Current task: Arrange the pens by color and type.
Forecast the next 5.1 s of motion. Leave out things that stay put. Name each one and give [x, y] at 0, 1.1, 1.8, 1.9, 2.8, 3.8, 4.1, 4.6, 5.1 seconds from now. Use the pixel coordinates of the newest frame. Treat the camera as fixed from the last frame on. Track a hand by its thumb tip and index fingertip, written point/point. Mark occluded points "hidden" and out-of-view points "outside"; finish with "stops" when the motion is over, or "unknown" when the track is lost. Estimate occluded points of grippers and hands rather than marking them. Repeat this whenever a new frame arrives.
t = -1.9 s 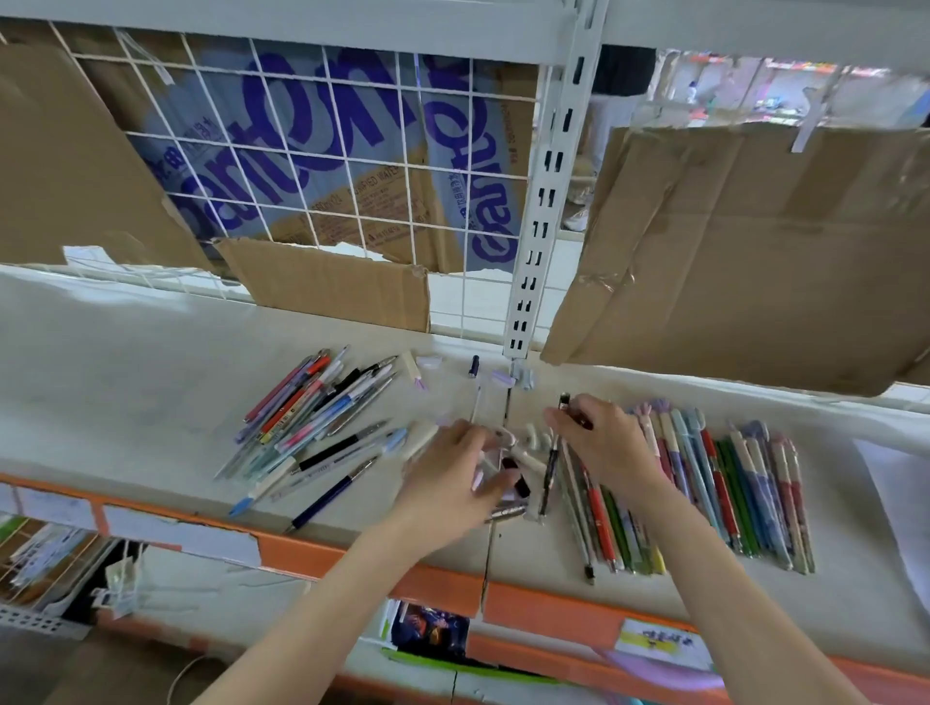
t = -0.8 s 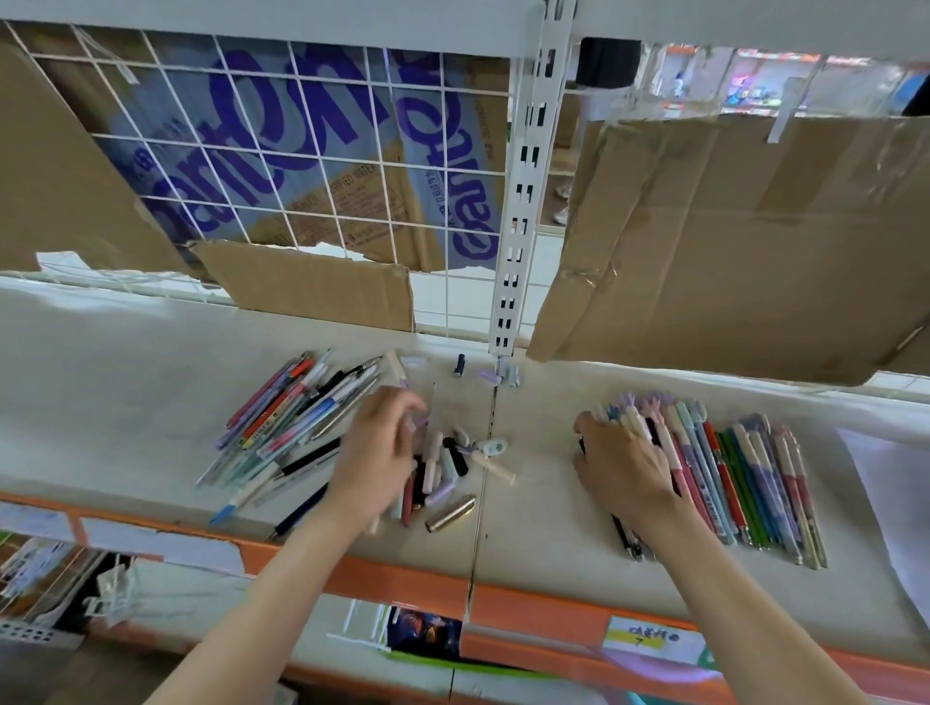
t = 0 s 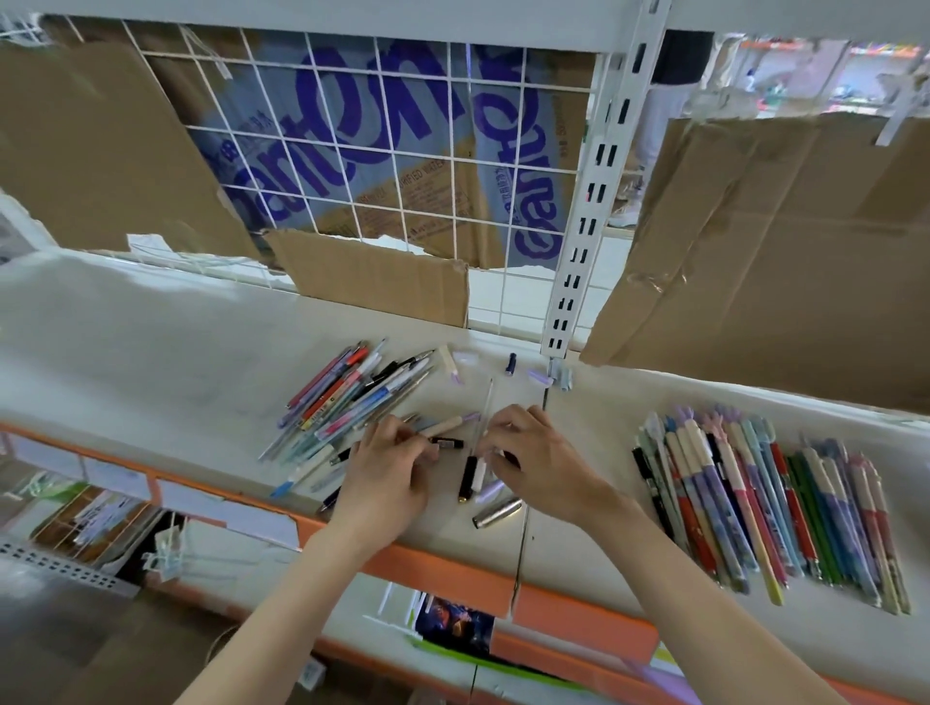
slim translucent white pen: [484, 413] [466, 382] [396, 350] [410, 357] [451, 424] [447, 456] [448, 462] [458, 469] [455, 467]
black cap with gold trim: [468, 478] [435, 462] hidden hidden [439, 494] stops
plain black pen cap: hidden hidden [466, 457] [470, 461] [575, 487] stops
translucent purple pen cap: [539, 378] [539, 378] [539, 378] [539, 378] [542, 377] [555, 421] hidden hidden hidden
left hand: [423, 466]/[430, 464] [451, 413]/[461, 436] [409, 380]/[414, 380] [414, 386]/[420, 381] [450, 433]/[459, 442] [443, 462]/[449, 453] [442, 471]/[451, 460] [451, 479]/[459, 468] [448, 474]/[454, 469]
right hand: [485, 450]/[472, 450] [507, 444]/[498, 453] [474, 475]/[474, 468] [470, 471]/[469, 450] [535, 374]/[544, 381] [504, 461]/[511, 465] [516, 445]/[511, 445] [513, 452]/[507, 448] [486, 470]/[481, 460]

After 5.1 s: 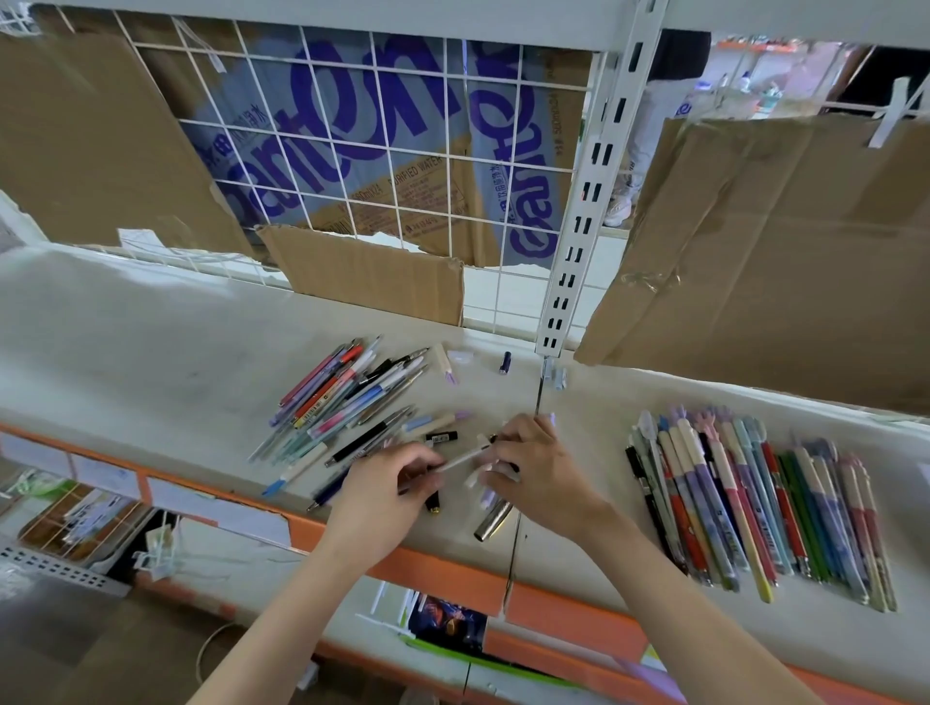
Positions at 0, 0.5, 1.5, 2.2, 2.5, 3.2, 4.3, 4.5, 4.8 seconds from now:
slim translucent white pen: [448, 465] [425, 458] [482, 446] [597, 458] [650, 540] stops
frosted clear pen cap: hidden [484, 446] [520, 424] [583, 440] [607, 447] [607, 447] [607, 447] [607, 447] hidden
slim white gel pen: hidden hidden hidden hidden hidden [449, 440] [497, 415] [517, 384] [517, 409]
frosted white pen cap: hidden hidden hidden hidden hidden [519, 421] [539, 399] [561, 364] [558, 396]
left hand: [441, 473]/[447, 467] [422, 473]/[427, 466] [470, 461]/[473, 462] [378, 443]/[361, 437] [382, 443]/[352, 439] [439, 451]/[433, 457] [484, 429]/[484, 436] [491, 398]/[503, 399] [484, 417]/[496, 419]
right hand: [479, 469]/[474, 459] [487, 441]/[488, 444] [505, 427]/[500, 429] [554, 432]/[545, 428] [477, 439]/[486, 439] [516, 430]/[504, 417] [530, 413]/[527, 396] [552, 372]/[544, 364] [547, 402]/[541, 401]

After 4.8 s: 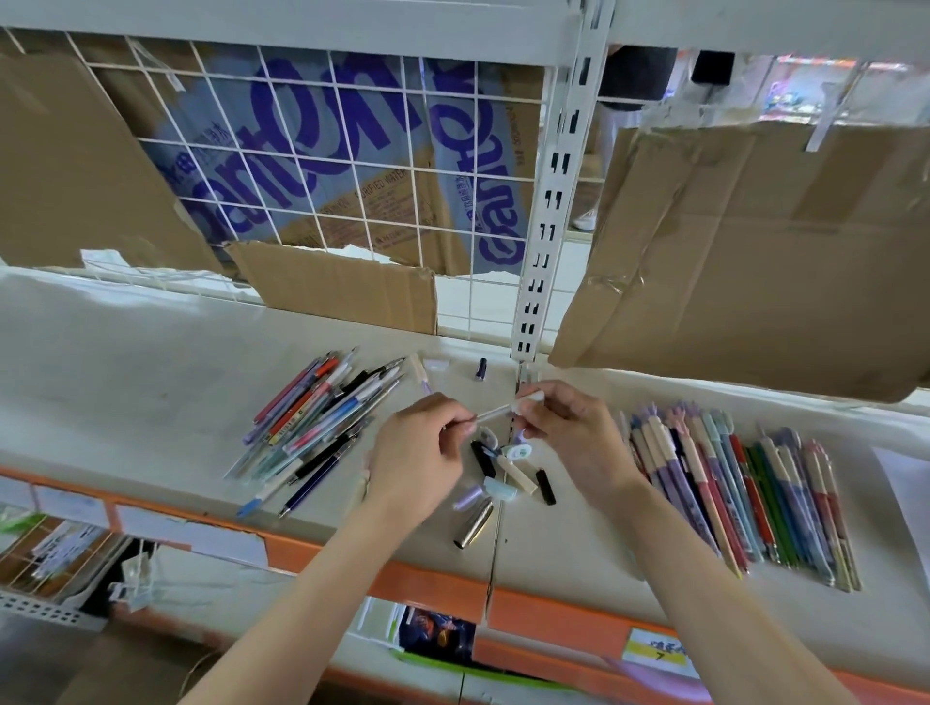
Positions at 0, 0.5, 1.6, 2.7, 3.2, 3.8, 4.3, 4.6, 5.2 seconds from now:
translucent purple pen cap: [520, 430] [520, 430] [520, 430] [520, 430] [520, 430] [520, 430] [508, 421] [500, 416] [482, 403]
slim purple pen: hidden hidden [411, 467] [224, 384] [224, 384] [224, 384] [213, 370] [244, 384] [427, 430]
slim clear pen: hidden hidden hidden [447, 442] [464, 433] hidden hidden hidden hidden
left hand: [459, 424]/[471, 425] [467, 447]/[476, 449] [423, 450]/[447, 457] [431, 462]/[434, 457] [444, 446]/[461, 461] [431, 464]/[443, 463] [237, 378]/[224, 371] [254, 374]/[233, 381] [429, 441]/[426, 451]
right hand: [521, 406]/[514, 405] [517, 401]/[497, 399] [474, 429]/[466, 435] [475, 415]/[467, 404] [474, 404]/[466, 391] [567, 436]/[563, 422] [504, 417]/[492, 418] [508, 428]/[500, 415] [495, 389]/[485, 387]

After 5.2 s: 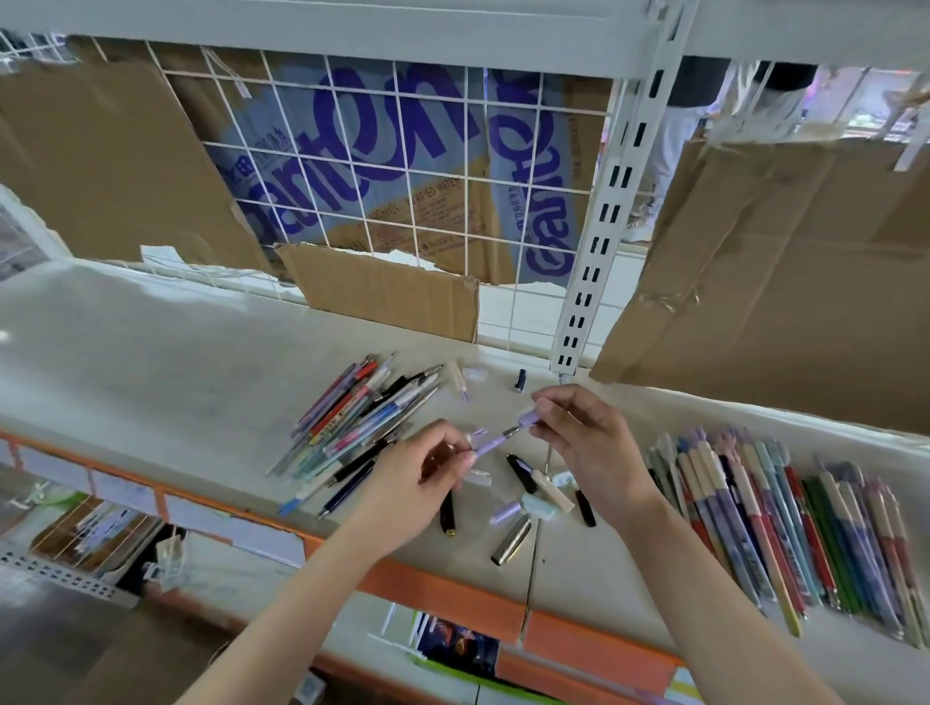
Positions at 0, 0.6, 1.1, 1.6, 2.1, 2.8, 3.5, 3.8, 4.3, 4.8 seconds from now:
translucent purple pen cap: [529, 419] [531, 423] [538, 403] [595, 418] hidden hidden hidden hidden hidden hidden
slim purple pen: [482, 448] [495, 448] [517, 454] [589, 495] [666, 594] stops
metallic pen cap: [511, 541] [511, 541] [511, 541] [511, 541] [511, 541] [511, 541] [533, 421] [537, 436] [536, 439] [547, 423]
metallic fountain pen: hidden hidden hidden hidden [409, 408] [412, 407] [446, 447] [459, 453] [468, 461] [484, 447]
left hand: [472, 453]/[469, 464] [481, 455]/[478, 464] [512, 460]/[506, 469] [497, 464]/[497, 459] [371, 428]/[369, 420] [387, 412]/[380, 411] [403, 467]/[406, 471] [419, 464]/[422, 470] [430, 478]/[452, 478] [481, 459]/[491, 440]
right hand: [540, 404]/[530, 401] [539, 409]/[533, 405] [521, 419]/[518, 390] [576, 427]/[582, 408] [574, 446]/[568, 433] [487, 445]/[473, 445] [529, 433]/[518, 403] [528, 443]/[507, 422] [511, 449]/[511, 441] [536, 412]/[529, 422]

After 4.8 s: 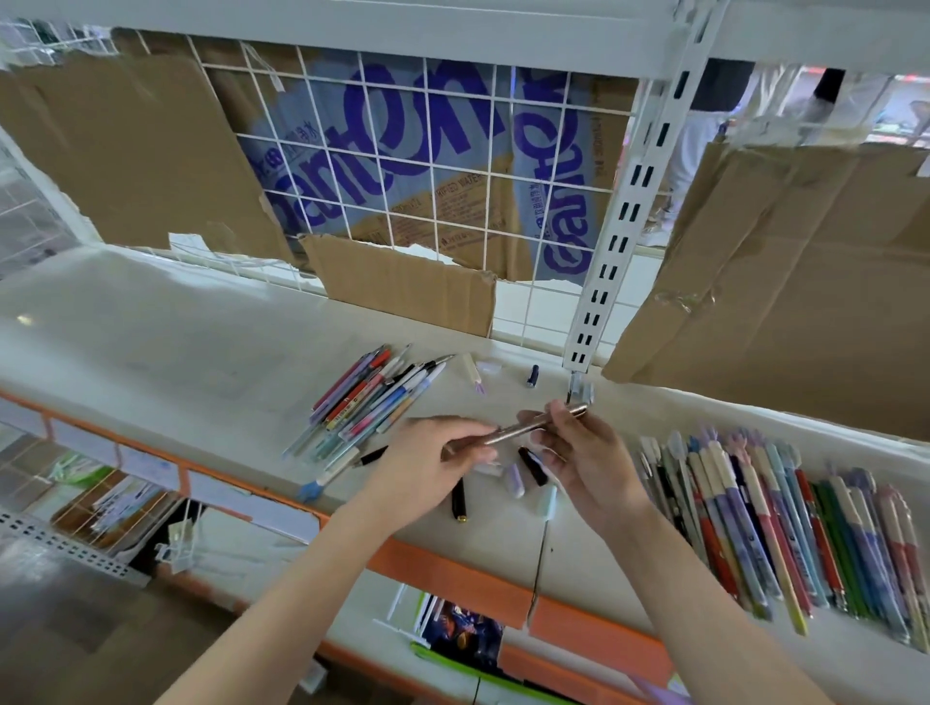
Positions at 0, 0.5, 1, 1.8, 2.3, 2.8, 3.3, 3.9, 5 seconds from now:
black cap with gold trim: [459, 500] [459, 500] [459, 500] [459, 500] [459, 500] [459, 500] [459, 500] [459, 500] [497, 452]
plain black pen cap: [595, 502] [595, 502] [596, 487] [546, 427] [559, 421] [533, 442] [540, 432] [487, 477] [495, 508]
metallic pen cap: [559, 416] [605, 449] hidden hidden hidden hidden hidden [613, 462] [613, 462]
metallic fountain pen: [497, 436] [626, 518] hidden hidden hidden hidden hidden [635, 522] hidden
black fountain pen: hidden hidden hidden [478, 448] [484, 441] [494, 469] [496, 461] [402, 462] [441, 475]
left hand: [494, 448]/[504, 430] [421, 448]/[418, 451] [468, 462]/[440, 466] [471, 449]/[467, 448] [477, 441]/[471, 440] [484, 459]/[481, 482] [494, 447]/[518, 457] [408, 455]/[430, 444] [447, 481]/[459, 471]
right hand: [549, 405]/[542, 414] [608, 462]/[599, 440] [575, 467]/[588, 478] [561, 419]/[553, 417] [576, 415]/[565, 411] [547, 433]/[536, 433] [554, 418]/[543, 415] [482, 468]/[482, 471] [497, 454]/[488, 450]

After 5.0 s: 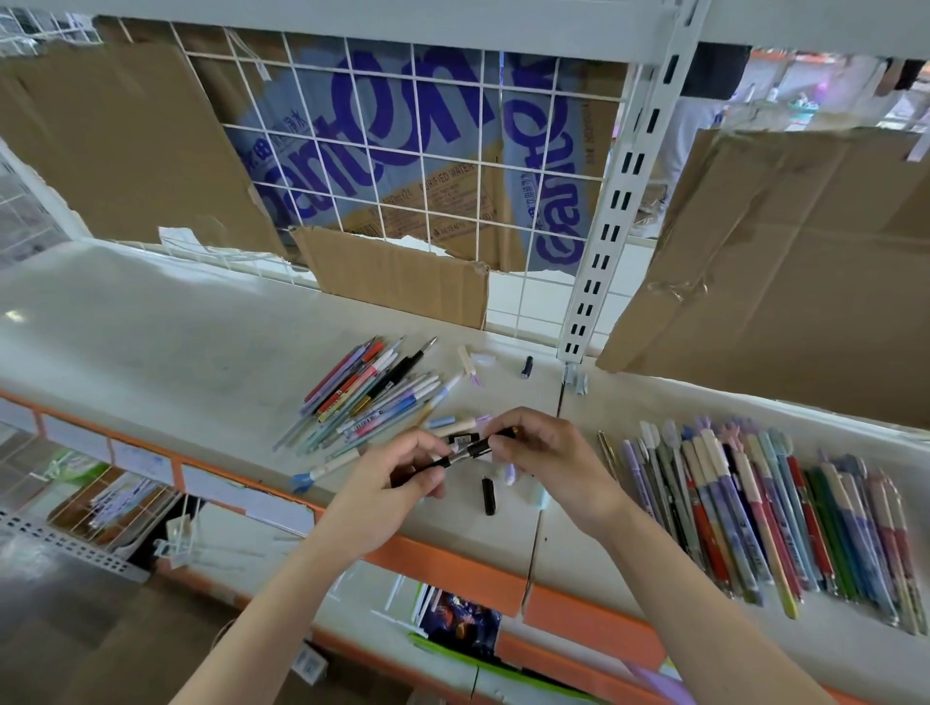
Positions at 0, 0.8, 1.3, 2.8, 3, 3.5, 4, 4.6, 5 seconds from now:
black cap with gold trim: [490, 442] [522, 463] [517, 482] [517, 482] [517, 482] [517, 482] [517, 482] [517, 482] hidden
black fountain pen: [434, 465] [425, 466] [442, 463] [400, 447] [389, 452] [413, 456] [436, 457] stops
wide glossy black cap: hidden hidden [516, 406] [480, 473] stops
small navy pen cap: [526, 366] [526, 366] [526, 366] [518, 366] [504, 404] [464, 424] [496, 407] [509, 398] [486, 420]
left hand: [441, 472]/[452, 461] [421, 466]/[452, 455] [449, 461]/[469, 451] [401, 448]/[409, 451] [387, 456]/[400, 449] [411, 459]/[430, 464] [440, 459]/[449, 457] [442, 457]/[452, 452] [447, 464]/[454, 463]
right hand: [491, 444]/[482, 440] [525, 426]/[521, 432] [535, 392]/[526, 397] [520, 377]/[516, 378] [516, 407]/[506, 411] [464, 435]/[468, 425] [487, 412]/[497, 402] [500, 404]/[510, 393] [471, 426]/[476, 419]

